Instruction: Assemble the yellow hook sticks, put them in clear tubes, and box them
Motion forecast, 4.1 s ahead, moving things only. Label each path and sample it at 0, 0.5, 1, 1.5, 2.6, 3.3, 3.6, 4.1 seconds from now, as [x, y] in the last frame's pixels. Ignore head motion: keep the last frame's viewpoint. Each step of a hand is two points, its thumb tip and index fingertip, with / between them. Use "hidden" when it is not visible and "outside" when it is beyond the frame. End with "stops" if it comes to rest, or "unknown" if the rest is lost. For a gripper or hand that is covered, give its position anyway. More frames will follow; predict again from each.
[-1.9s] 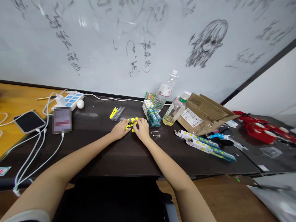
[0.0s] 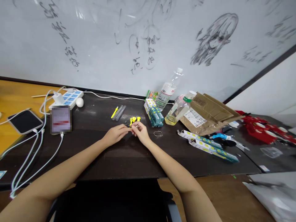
yellow plastic stick: [127, 129] [124, 125] [120, 123] [121, 131] [125, 133] [120, 123] [123, 127] [122, 127]
yellow round cap: hidden hidden [138, 131] [135, 128] [131, 132] [137, 123] [132, 125] [132, 125]
left hand: [127, 133]/[132, 131] [122, 122]/[122, 119] [121, 123]/[123, 124] [126, 131]/[128, 130] [127, 134]/[128, 130] [121, 124]/[123, 122] [123, 128]/[126, 126] [123, 128]/[125, 127]
right hand: [132, 126]/[132, 126] [126, 133]/[131, 132] [141, 124]/[140, 124] [136, 131]/[135, 128] [129, 135]/[128, 132] [140, 126]/[138, 124] [136, 128]/[134, 127] [132, 130]/[131, 129]

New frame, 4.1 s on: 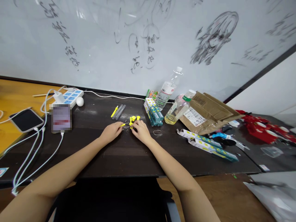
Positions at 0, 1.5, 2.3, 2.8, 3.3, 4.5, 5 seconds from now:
yellow plastic stick: [121, 126] [122, 123] [120, 124] [119, 124] [119, 125] [121, 129] [119, 133]
yellow round cap: [131, 124] [127, 129] hidden hidden hidden [126, 127] [126, 127]
small metal hook: [125, 129] [125, 129] [125, 129] [125, 129] [119, 142] [124, 132] [127, 132]
left hand: [122, 127]/[125, 126] [127, 129]/[128, 128] [127, 131]/[130, 129] [122, 124]/[123, 124] [121, 124]/[123, 124] [125, 129]/[125, 130] [127, 127]/[126, 130]
right hand: [132, 129]/[130, 128] [126, 133]/[130, 134] [128, 131]/[128, 133] [126, 135]/[125, 133] [122, 141]/[123, 141] [127, 130]/[130, 131] [129, 129]/[132, 131]

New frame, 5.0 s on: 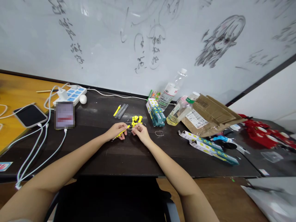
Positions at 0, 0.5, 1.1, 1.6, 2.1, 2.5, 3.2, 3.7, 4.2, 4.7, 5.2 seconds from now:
yellow round cap: [129, 126] [128, 126] [129, 127] [128, 127] [130, 131] stops
left hand: [130, 126]/[128, 129] [130, 126]/[128, 128] [129, 126]/[129, 130] [130, 127]/[127, 130] [131, 132]/[129, 135] [131, 132]/[127, 136] [129, 134]/[127, 138] [129, 134]/[126, 139] [129, 134]/[127, 138] [128, 134]/[127, 139] [129, 134]/[129, 136]

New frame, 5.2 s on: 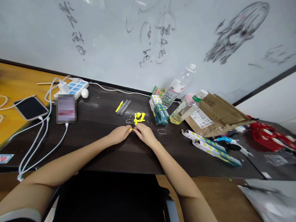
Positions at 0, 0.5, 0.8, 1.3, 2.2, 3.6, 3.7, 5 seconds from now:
yellow plastic stick: [129, 130] [130, 131] [129, 131] [129, 131] [130, 127] [127, 131] [127, 132] [120, 122]
yellow round cap: [131, 129] [132, 130] [130, 131] [130, 131] hidden hidden hidden [119, 129]
left hand: [131, 131]/[131, 133] [131, 131]/[130, 135] [130, 132]/[128, 136] [129, 132]/[127, 134] [133, 129]/[132, 127] [132, 133]/[132, 129] [132, 134]/[132, 128] [124, 113]/[127, 112]
right hand: [134, 130]/[135, 132] [134, 132]/[133, 132] [132, 132]/[134, 134] [132, 131]/[134, 132] [135, 128]/[134, 131] [132, 131]/[133, 133] [132, 132]/[133, 133] [133, 128]/[129, 131]

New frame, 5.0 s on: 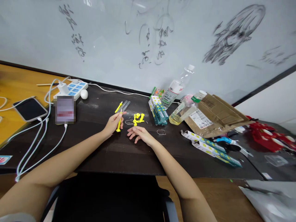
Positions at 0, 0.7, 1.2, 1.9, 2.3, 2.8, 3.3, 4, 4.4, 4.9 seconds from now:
yellow plastic stick: [119, 123] [120, 125] [120, 126] [124, 129] [123, 132] [122, 131] [120, 135] [119, 140] stops
yellow round cap: [118, 130] [117, 133] [116, 134] [121, 137] [121, 141] [118, 138] [117, 140] [117, 145] stops
small metal hook: hidden hidden hidden [116, 139] [119, 148] [112, 144] [114, 147] [115, 152] stops
yellow plastic hanger clip: [140, 121] [140, 121] [140, 121] [140, 121] [140, 121] [139, 121] [142, 121] [139, 127] stops
left hand: [123, 114]/[126, 113] [124, 115]/[126, 117] [126, 118]/[127, 120] [129, 120]/[130, 120] [130, 122]/[129, 122] [128, 120]/[130, 122] [130, 124]/[131, 126] [132, 130]/[132, 133] stops
right hand: [132, 129]/[128, 132] [131, 131]/[128, 133] [131, 131]/[128, 133] [131, 132]/[129, 133] [131, 131]/[129, 133] [141, 125]/[140, 120] [143, 123]/[142, 124] [132, 129]/[134, 129] stops

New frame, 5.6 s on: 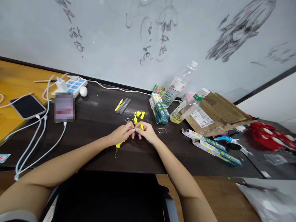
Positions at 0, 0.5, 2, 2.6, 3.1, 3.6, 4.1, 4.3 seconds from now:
yellow plastic stick: [122, 141] [124, 141] [121, 142] [120, 143] [125, 141] [126, 139] [125, 139] [128, 139]
yellow round cap: [118, 146] [119, 146] [117, 147] [116, 150] [121, 149] [122, 147] [119, 147] [125, 148]
small metal hook: [116, 154] [117, 155] [116, 155] [116, 158] [119, 158] [119, 156] [117, 155] [124, 156]
yellow plastic hanger clip: [142, 126] [142, 127] [137, 128] [135, 128] [135, 126] [139, 127] [139, 125] [135, 124]

